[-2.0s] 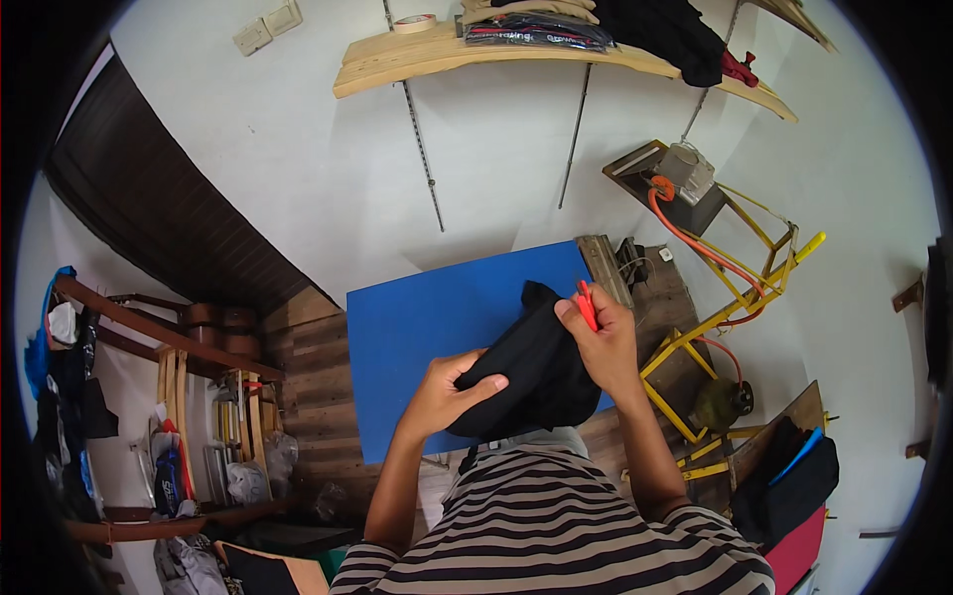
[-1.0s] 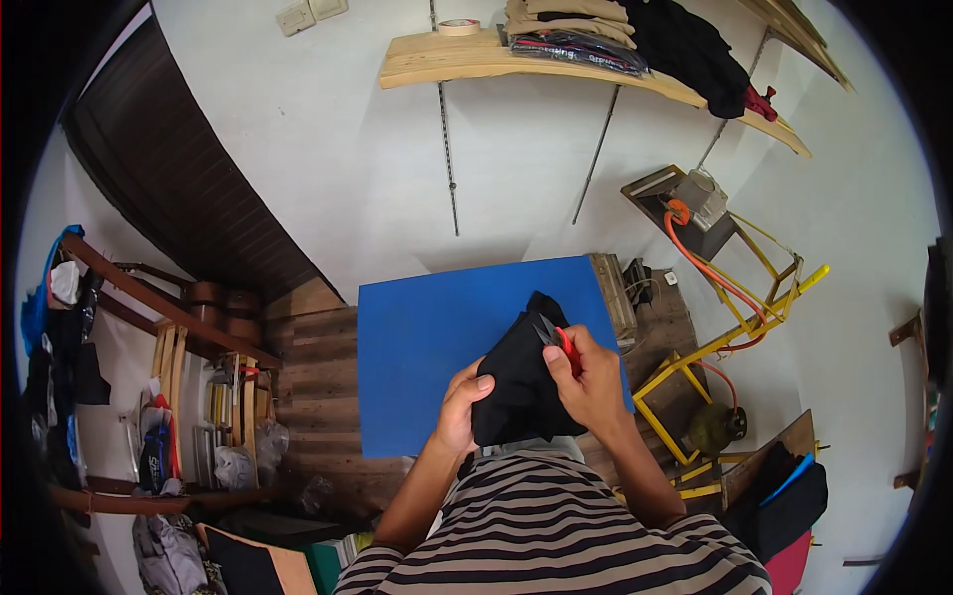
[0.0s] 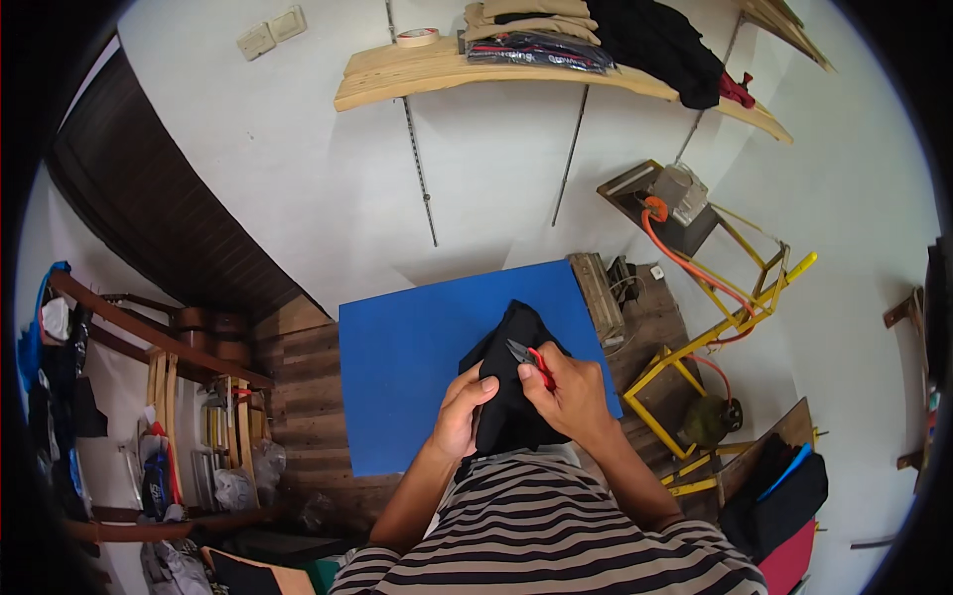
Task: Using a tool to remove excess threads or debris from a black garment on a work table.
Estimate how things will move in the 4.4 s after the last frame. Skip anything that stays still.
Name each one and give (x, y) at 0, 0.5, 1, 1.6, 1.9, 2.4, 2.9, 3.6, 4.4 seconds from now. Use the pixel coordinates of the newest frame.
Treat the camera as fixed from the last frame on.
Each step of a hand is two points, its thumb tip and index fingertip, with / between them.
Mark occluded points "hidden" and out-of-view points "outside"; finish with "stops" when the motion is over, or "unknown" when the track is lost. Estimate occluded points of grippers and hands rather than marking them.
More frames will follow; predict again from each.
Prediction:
black garment: (509, 387) (520, 378) (534, 399) (540, 399) (524, 404) (532, 400) (529, 396) (529, 380) (516, 390)
red-handled thread snips: (535, 360) (545, 367) (590, 328) (593, 326) (575, 356) (564, 373) (550, 384) (536, 397) (542, 410)
left hand: (488, 381)/(519, 355) (519, 378)/(544, 363) (512, 384)/(537, 361) (492, 404)/(518, 380) (470, 394)/(507, 366) (493, 400)/(531, 362) (499, 399)/(536, 364) (499, 389)/(528, 376) (503, 380)/(492, 408)
right hand: (520, 369)/(544, 369) (537, 377)/(549, 384) (576, 340)/(567, 351) (568, 324)/(575, 337) (565, 354)/(576, 360) (548, 380)/(568, 387) (533, 393)/(557, 392) (517, 407)/(538, 408) (519, 425)/(548, 406)

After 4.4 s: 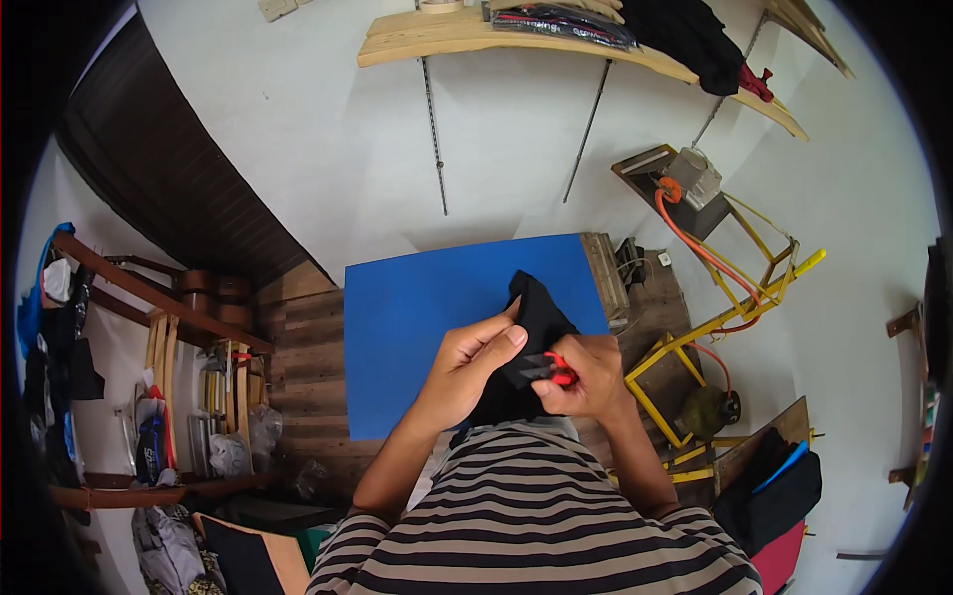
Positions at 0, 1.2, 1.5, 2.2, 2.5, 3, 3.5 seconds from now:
black garment: (530, 342) (529, 339) (523, 336) (536, 353) (528, 300) (490, 341) (491, 342)
red-handled thread snips: (554, 367) (587, 359) (615, 333) (601, 315) (621, 343) (600, 332) (609, 321)
left hand: (518, 330)/(503, 361) (529, 374)/(512, 383) (561, 365)/(545, 366) (555, 330)/(545, 330) (551, 277)/(537, 263) (498, 299)/(468, 271) (470, 321)/(473, 321)
right hand: (530, 381)/(559, 365) (565, 367)/(575, 363) (590, 335)/(597, 334) (556, 341)/(581, 334) (571, 370)/(607, 358) (559, 365)/(590, 346) (566, 354)/(586, 331)

